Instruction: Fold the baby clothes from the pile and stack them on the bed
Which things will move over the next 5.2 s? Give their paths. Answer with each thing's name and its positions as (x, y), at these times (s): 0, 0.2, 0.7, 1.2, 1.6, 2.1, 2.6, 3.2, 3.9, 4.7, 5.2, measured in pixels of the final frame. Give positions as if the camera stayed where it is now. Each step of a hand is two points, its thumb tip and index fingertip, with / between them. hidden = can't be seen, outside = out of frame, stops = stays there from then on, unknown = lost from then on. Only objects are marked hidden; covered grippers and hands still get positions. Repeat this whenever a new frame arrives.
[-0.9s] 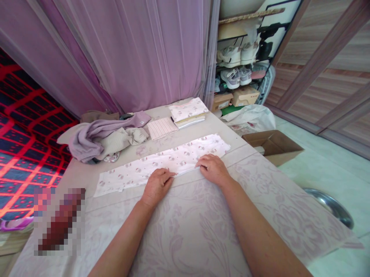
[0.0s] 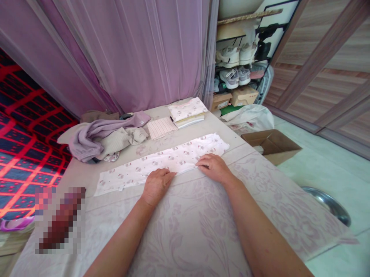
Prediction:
white patterned baby pants: (165, 160) (165, 159) (159, 162) (157, 163) (155, 163) (155, 163) (155, 163) (155, 163) (155, 164) (157, 164) (160, 162)
left hand: (172, 177)/(174, 175) (180, 177)/(180, 169) (192, 183)/(192, 168) stops
right hand: (200, 166)/(196, 168) (203, 163)/(198, 164) (202, 161)/(201, 152) (214, 161)/(209, 155) (212, 156)/(209, 157) (208, 159)/(205, 159) (218, 159)/(210, 159) (212, 162)/(207, 166) (214, 155)/(214, 158) (201, 159)/(201, 160) (193, 163)/(190, 155)

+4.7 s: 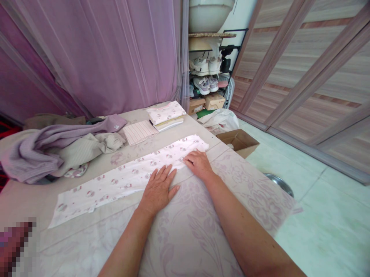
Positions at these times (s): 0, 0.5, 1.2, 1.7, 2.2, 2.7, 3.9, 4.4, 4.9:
white patterned baby pants: (138, 172) (140, 170) (148, 168) (146, 172) (145, 173) (145, 173) (149, 170) stops
left hand: (178, 187)/(176, 171) (178, 187)/(176, 171) (172, 190)/(165, 172) (126, 213)/(122, 194) (127, 212)/(122, 195) (126, 213)/(120, 195) (140, 186)/(143, 185) (141, 187)/(143, 182) (145, 190)/(145, 190)
right hand: (184, 161)/(183, 162) (177, 166)/(172, 158) (186, 162)/(184, 153) (156, 191)/(149, 181) (150, 199)/(144, 190) (151, 184)/(149, 186) (163, 177)/(157, 176) (162, 174)/(160, 176) (162, 169)/(159, 168)

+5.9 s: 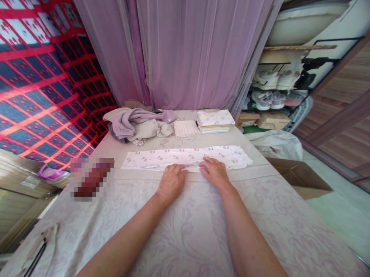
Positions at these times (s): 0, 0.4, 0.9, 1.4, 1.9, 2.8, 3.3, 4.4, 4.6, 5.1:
left hand: (184, 177)/(188, 173) (195, 185)/(195, 173) (205, 183)/(201, 169) (215, 181)/(208, 167) (189, 179)/(190, 176) (179, 162)/(180, 162) (174, 167)/(180, 167) (165, 170)/(168, 167) (169, 169)/(170, 167) (167, 171)/(170, 171)
right hand: (202, 168)/(200, 167) (202, 164)/(200, 165) (207, 163)/(200, 161) (210, 163)/(200, 161) (210, 167)/(202, 167) (204, 164)/(201, 162) (211, 167)/(203, 167) (211, 169)/(205, 170) (211, 169)/(205, 170) (212, 172)/(205, 170)

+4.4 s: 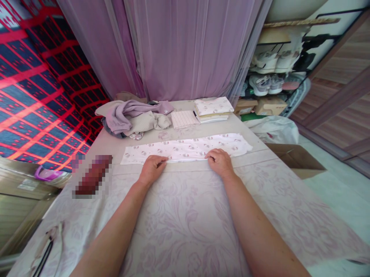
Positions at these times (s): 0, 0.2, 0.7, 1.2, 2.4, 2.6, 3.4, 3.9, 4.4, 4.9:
left hand: (165, 163)/(168, 160) (169, 162)/(170, 160) (167, 164)/(170, 164) (198, 172)/(196, 158) (209, 168)/(209, 157) (209, 169)/(208, 157) (210, 164)/(212, 157) (217, 158)/(212, 155) (221, 155)/(219, 155) (220, 157)/(221, 157)
right hand: (211, 158)/(206, 160) (211, 158)/(206, 160) (212, 161)/(205, 160) (228, 157)/(219, 152) (234, 154)/(230, 152) (236, 154)/(230, 153) (241, 156)/(234, 151) (234, 153)/(232, 151) (232, 153)/(231, 155) (234, 154)/(230, 154)

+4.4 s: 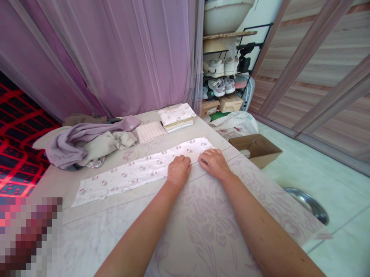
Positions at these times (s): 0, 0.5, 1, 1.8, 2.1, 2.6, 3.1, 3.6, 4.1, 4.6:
left hand: (189, 164)/(188, 164) (189, 167)/(191, 166) (187, 166)/(188, 167) (185, 170)/(185, 171) (183, 168)/(186, 166) (187, 177)/(189, 167) (185, 179)/(186, 167) (154, 187)/(151, 174) (150, 192)/(149, 177) (129, 188)/(128, 177)
right hand: (200, 160)/(200, 162) (202, 160)/(199, 161) (203, 162)/(199, 160) (199, 162)/(198, 164) (201, 162)/(197, 164) (209, 146)/(205, 141) (187, 152)/(185, 146) (186, 152)/(185, 145) unknown

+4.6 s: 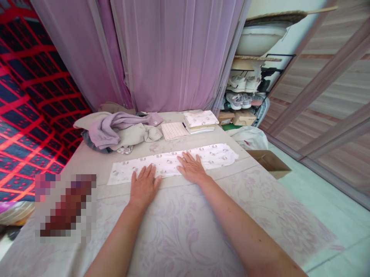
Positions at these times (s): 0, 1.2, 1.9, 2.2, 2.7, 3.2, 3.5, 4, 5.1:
left hand: (158, 177)/(155, 168) (128, 174)/(120, 167) (123, 175)/(118, 167) (122, 173)/(112, 167) (114, 173)/(110, 174) (115, 172)/(109, 175) (114, 171)/(109, 175) (112, 172)/(108, 176) (166, 169)/(160, 158)

